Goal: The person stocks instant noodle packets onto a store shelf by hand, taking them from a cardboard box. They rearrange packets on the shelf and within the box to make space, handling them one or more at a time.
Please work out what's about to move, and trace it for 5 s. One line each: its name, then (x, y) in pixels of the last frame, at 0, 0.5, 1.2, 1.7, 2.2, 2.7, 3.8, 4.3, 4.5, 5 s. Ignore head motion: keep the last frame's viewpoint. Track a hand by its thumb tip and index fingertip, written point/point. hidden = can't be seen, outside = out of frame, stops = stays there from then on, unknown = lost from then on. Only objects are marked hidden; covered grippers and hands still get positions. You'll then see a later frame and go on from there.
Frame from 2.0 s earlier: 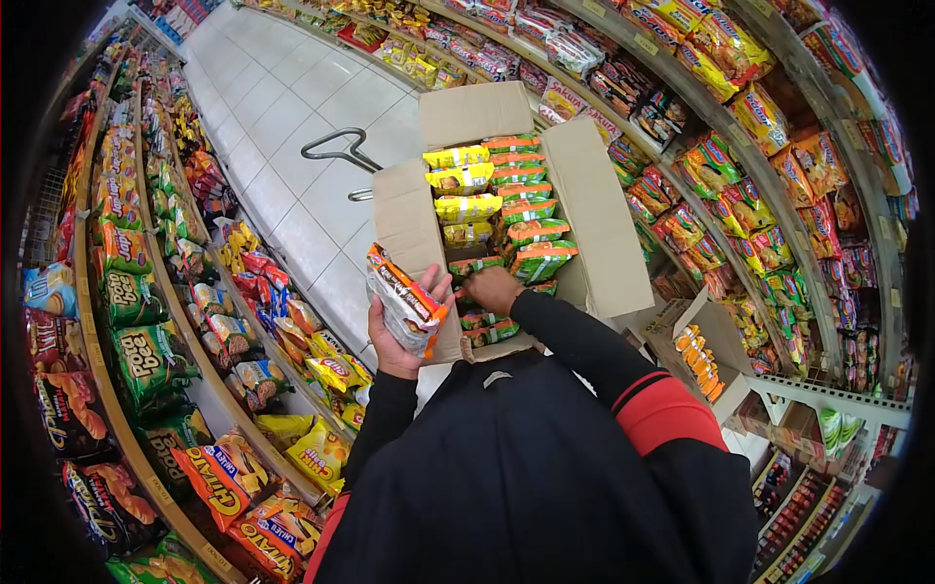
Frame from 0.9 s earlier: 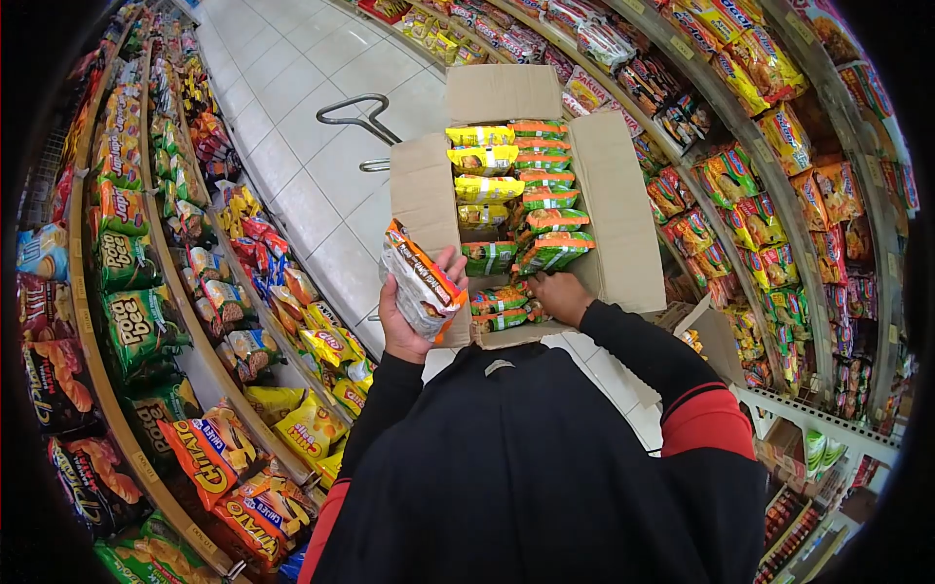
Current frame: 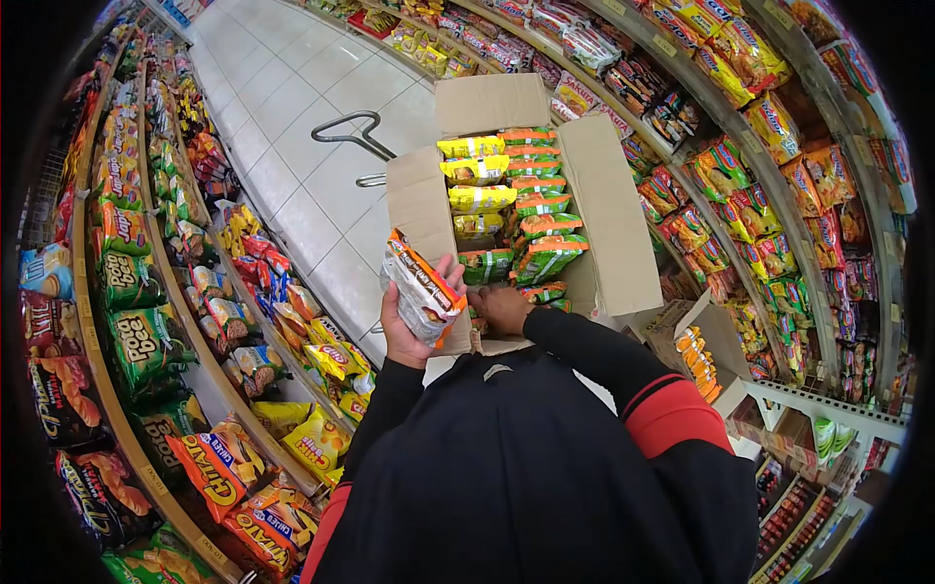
orange and white noodle packet: (420, 291) (420, 290) (425, 291) (426, 292) (443, 285) (488, 278) (613, 267) (612, 228) (613, 240) (697, 360)
bunch of green and orange noodle packets: (539, 298) (535, 294) (534, 295) (562, 276) stops
green and orange noodle packet: (485, 264) (485, 264) (485, 264) (522, 289) (555, 312) (577, 303) (556, 277) (573, 315) stops
right hand: (487, 321)/(479, 300) (567, 299)/(553, 262) (552, 297)/(547, 252) (473, 251)/(475, 246) (575, 317)/(568, 305) (586, 328)/(581, 322) (629, 278)/(620, 246) (636, 260)/(634, 237) (632, 283)/(632, 265) (682, 389)/(709, 373)

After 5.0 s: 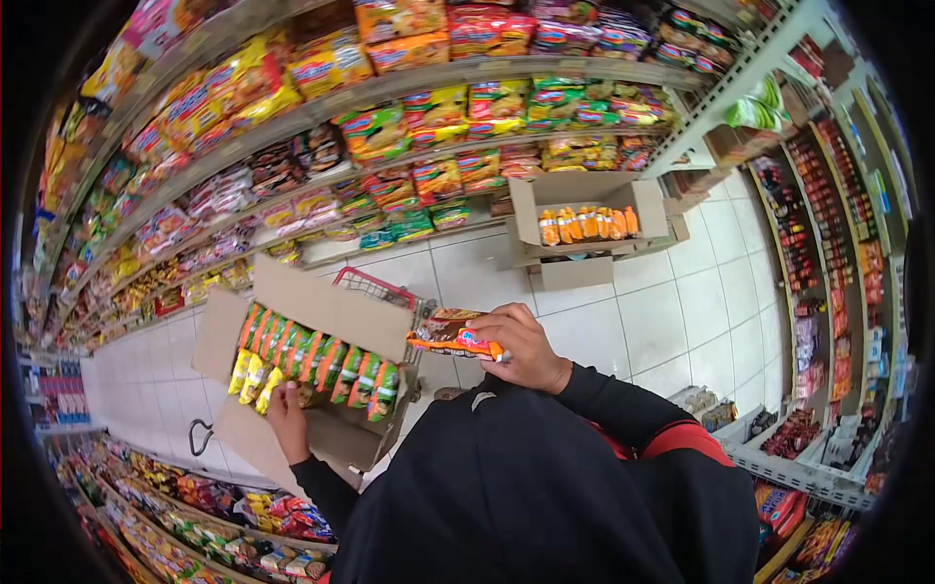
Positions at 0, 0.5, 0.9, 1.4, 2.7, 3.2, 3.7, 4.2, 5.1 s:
orange and white noodle packet: (456, 336) (622, 261) (663, 243) (647, 179) (641, 178) (636, 176) (638, 179) (637, 160) (653, 198)
left hand: (292, 384)/(295, 392) (485, 321)/(484, 313) (626, 232)/(623, 230) (630, 162)/(626, 160) (630, 145)/(627, 148) (629, 148)/(624, 150) (628, 150)/(620, 157) (625, 143)/(623, 146) (630, 146)/(625, 148)
right hand: (485, 360)/(475, 334) (640, 273)/(640, 244) (679, 230)/(667, 222) (654, 159)/(644, 160) (647, 157)/(639, 157) (644, 157)/(638, 154) (645, 161)/(637, 161) (645, 148)/(637, 143) (658, 175)/(645, 171)

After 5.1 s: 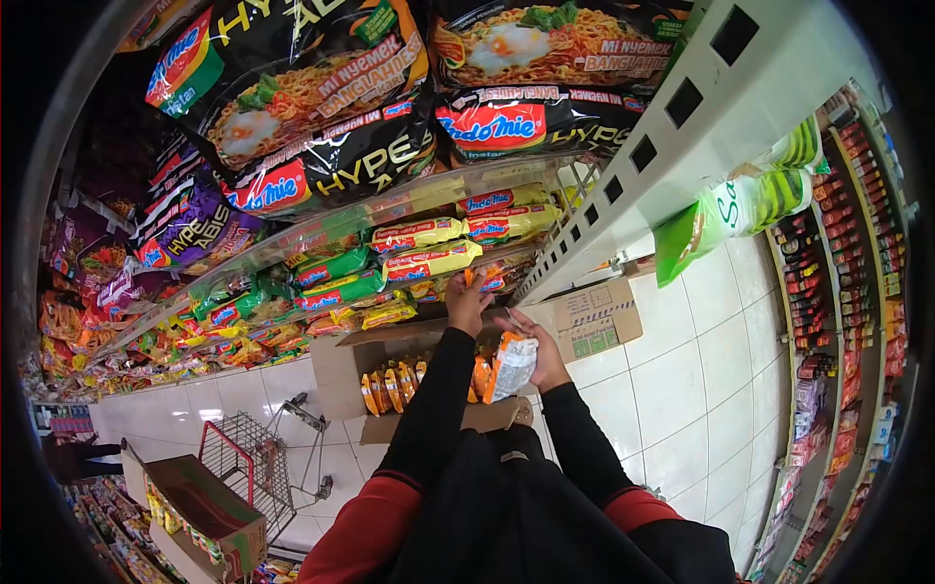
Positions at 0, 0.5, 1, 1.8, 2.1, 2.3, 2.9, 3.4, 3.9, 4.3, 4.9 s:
orange and white noodle packet: (511, 366) (522, 365) (497, 391) (385, 503) (306, 501) (268, 510) hidden hidden (341, 487) (175, 544) (206, 532)
open cardboard box of green and yellow noodle packets: (199, 514) (199, 514) (199, 514) (199, 514) (199, 514) (199, 514) (237, 511) (263, 486) (270, 461) (223, 504) (223, 504)
metal shopping cart with red trim: (254, 461) (254, 461) (254, 461) (254, 461) (254, 461) (254, 461) (250, 450) (316, 435) hidden hidden hidden
left hand: (481, 270)/(475, 273) (480, 275)/(469, 281) (497, 407)/(489, 383) (330, 567)/(284, 556) (297, 570)/(278, 568) outside (267, 569)/(258, 566) (257, 555)/(247, 552) (239, 541)/(229, 537) (161, 553)/(154, 546) (207, 559)/(218, 540)
right hand: (529, 323)/(510, 310) (541, 330)/(522, 320) (527, 342)/(513, 361) (394, 501)/(372, 472) (308, 500)/(299, 481) (265, 511)/(257, 493) (275, 491)/(263, 474) (343, 507)/(327, 487) (345, 502)/(343, 476) (184, 561)/(164, 529) (212, 534)/(199, 515)

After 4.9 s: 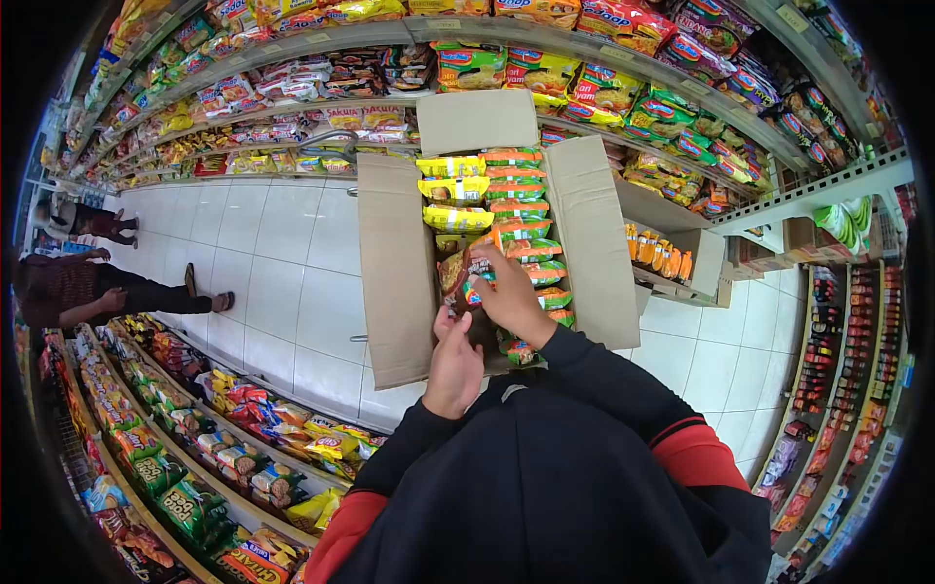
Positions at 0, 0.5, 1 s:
orange and white noodle packet: (470, 273) (460, 233) (451, 225)
left hand: (460, 312)/(449, 299) (428, 242)/(455, 233) (443, 208)/(461, 208)
right hand: (475, 280)/(480, 245) (446, 246)/(468, 214) (601, 262)/(611, 232)

